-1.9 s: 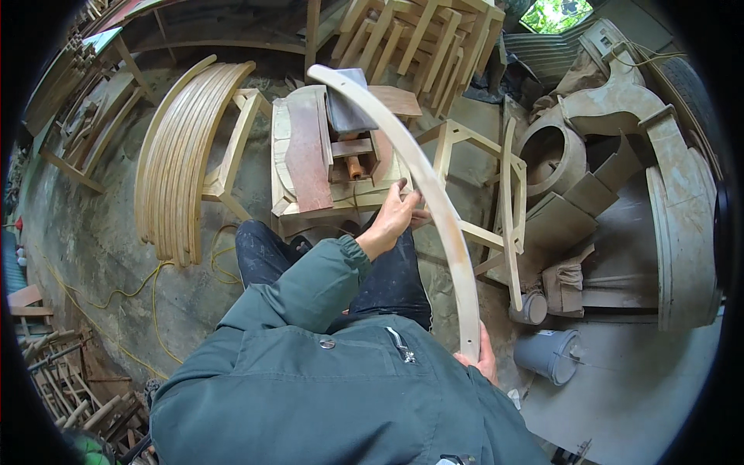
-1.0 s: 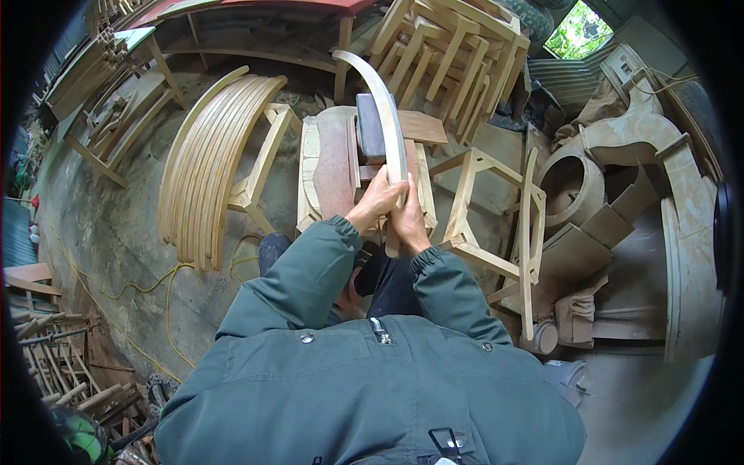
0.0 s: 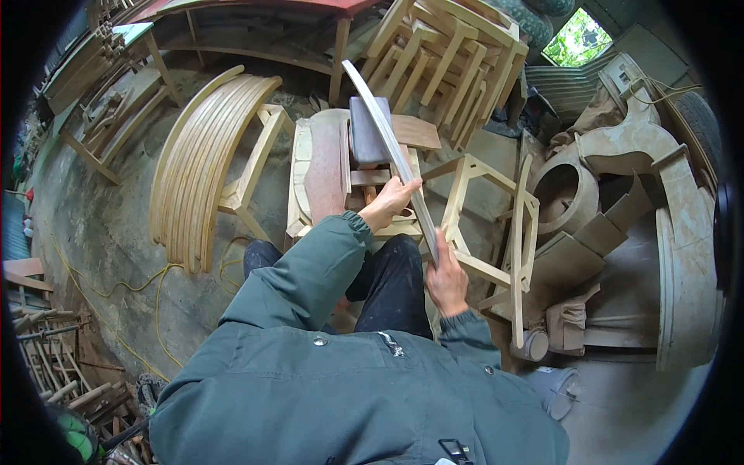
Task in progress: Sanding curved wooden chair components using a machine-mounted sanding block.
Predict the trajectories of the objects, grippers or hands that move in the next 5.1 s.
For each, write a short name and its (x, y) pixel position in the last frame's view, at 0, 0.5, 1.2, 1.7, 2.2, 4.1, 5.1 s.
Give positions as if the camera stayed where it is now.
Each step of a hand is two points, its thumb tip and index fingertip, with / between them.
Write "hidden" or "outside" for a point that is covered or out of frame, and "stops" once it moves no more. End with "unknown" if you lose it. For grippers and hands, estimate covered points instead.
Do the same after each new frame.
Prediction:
pale sanded curved wooden rail: (395, 151) (406, 192) (456, 237) (385, 141) (431, 206) (488, 207) (340, 211)
left hand: (419, 178)/(417, 185) (407, 169)/(403, 173) (421, 177)/(430, 184) (367, 216)/(379, 219) (390, 208)/(381, 188) (530, 238)/(515, 203) (305, 147)/(321, 152)
right hand: (433, 264)/(440, 230) (475, 315)/(462, 283) (522, 323)/(538, 297) (390, 161)/(393, 150) (461, 265)/(460, 258) (500, 311)/(521, 255) (438, 323)/(450, 292)

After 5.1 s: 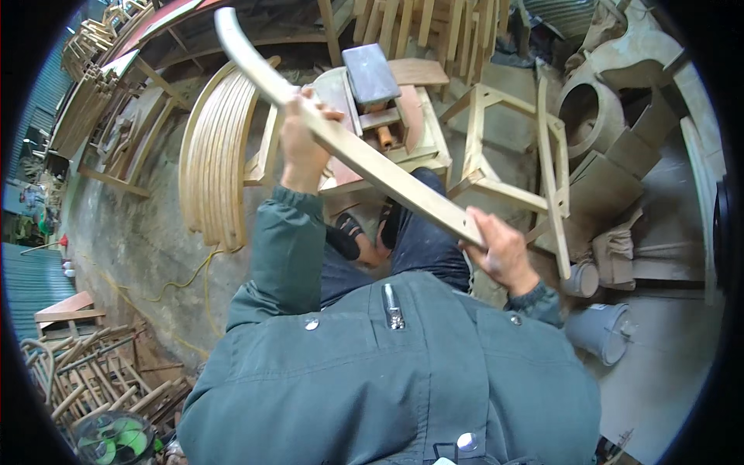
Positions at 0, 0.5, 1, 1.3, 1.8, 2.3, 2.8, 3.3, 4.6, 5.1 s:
pale sanded curved wooden rail: (343, 142) (449, 126) (362, 49) (360, 43) (446, 130) (378, 57) (352, 30) (392, 101) (455, 156) (494, 141)
left hand: (299, 93)/(317, 96) (454, 128)/(438, 115) (353, 200)/(350, 194) (344, 219)/(345, 215) (421, 191)/(425, 187) (355, 201)/(358, 196) (341, 207)/(346, 203) (367, 206)/(372, 203) (453, 164)/(464, 149) (464, 139)/(472, 129)
right hand: (467, 248)/(473, 212) (491, 272)/(487, 262) (384, 112)/(385, 123) (376, 97)/(387, 107) (506, 289)/(516, 260) (445, 139)/(449, 108) (404, 87)/(404, 67) (502, 222)/(473, 180) (631, 350)/(613, 281) (679, 338)/(700, 272)

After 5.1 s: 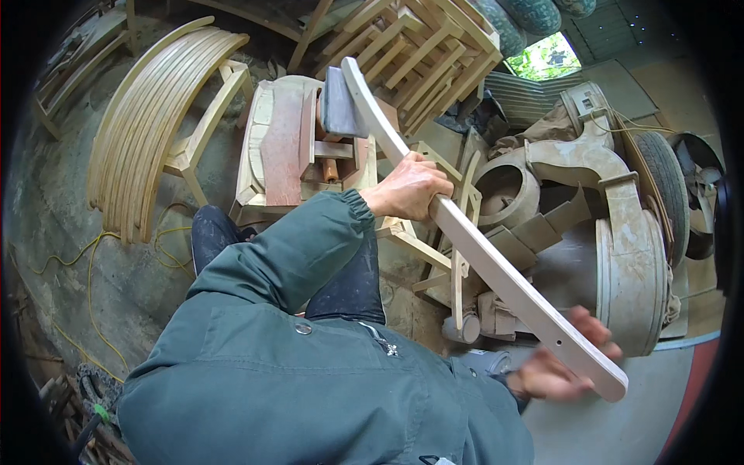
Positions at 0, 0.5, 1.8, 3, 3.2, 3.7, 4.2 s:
pale sanded curved wooden rail: (448, 215) (390, 137) (391, 236) (395, 204) (392, 195) (359, 137) (318, 91)
left hand: (420, 205)/(431, 199) (365, 156)/(367, 116) (345, 174)/(376, 171) (373, 154)/(352, 121) (370, 138)/(349, 107) (333, 75)/(312, 52) (293, 30)/(280, 17)
right hand: (591, 375)/(604, 339) (387, 157)/(397, 149) (474, 323)/(457, 318) (406, 342)/(416, 319) (407, 329)/(417, 305) (387, 250)/(399, 227) (359, 167)/(370, 149)

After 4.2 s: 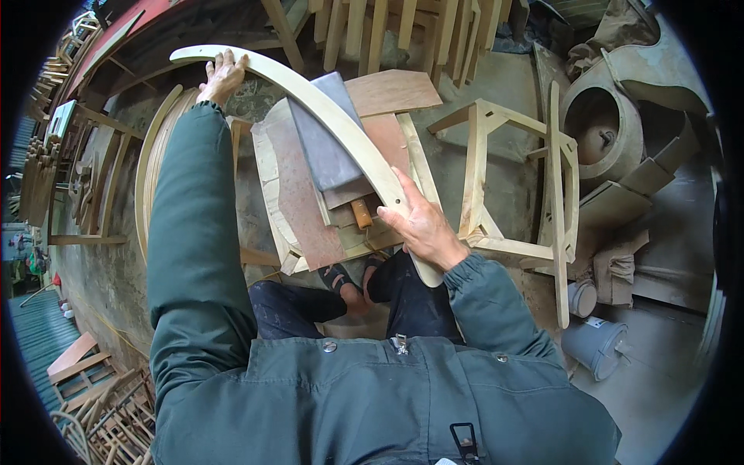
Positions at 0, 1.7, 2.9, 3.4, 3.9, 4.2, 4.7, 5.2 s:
pale sanded curved wooden rail: (320, 107) (547, 226) (558, 197) (554, 194) (560, 208) stops
tan curved wooden rail: (144, 153) (144, 153) (144, 153) (144, 153) (144, 153) (144, 153) (144, 153) (145, 181)
left hand: (251, 56)/(232, 50) (399, 295)/(396, 278) (355, 330)/(352, 316) (358, 327)/(355, 313) (304, 312)/(299, 300) (241, 311)/(243, 310) (176, 289)/(175, 293) (165, 272)/(171, 278)
right hand: (390, 213)/(404, 171) (520, 323)/(536, 316) (545, 275)/(574, 260) (548, 278)/(572, 261) (531, 285)/(543, 272) (513, 303)/(522, 289) (514, 328)/(519, 316) (503, 332)/(510, 319)

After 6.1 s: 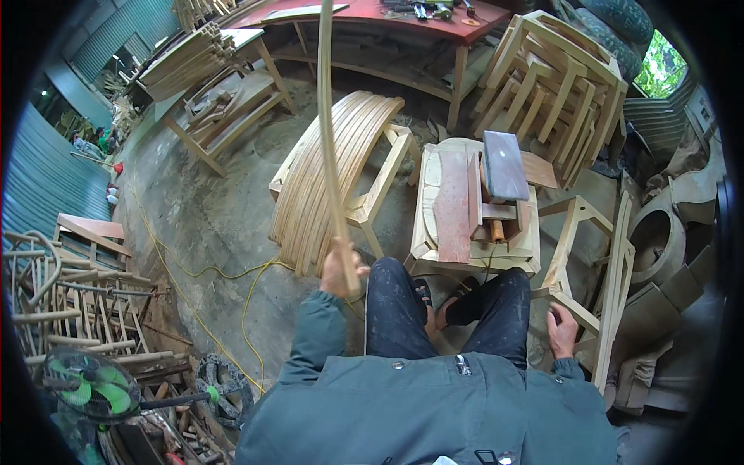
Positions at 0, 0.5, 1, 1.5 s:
tan curved wooden rail: (327, 128) (465, 117) (539, 242) (551, 255)
left hand: (334, 234)/(350, 239) (526, 250)/(519, 236) (548, 228)/(539, 224) (546, 208)/(530, 177)
right hand: (550, 315)/(553, 305) (526, 300)/(512, 282) (537, 370)/(549, 348) (535, 370)/(554, 349)

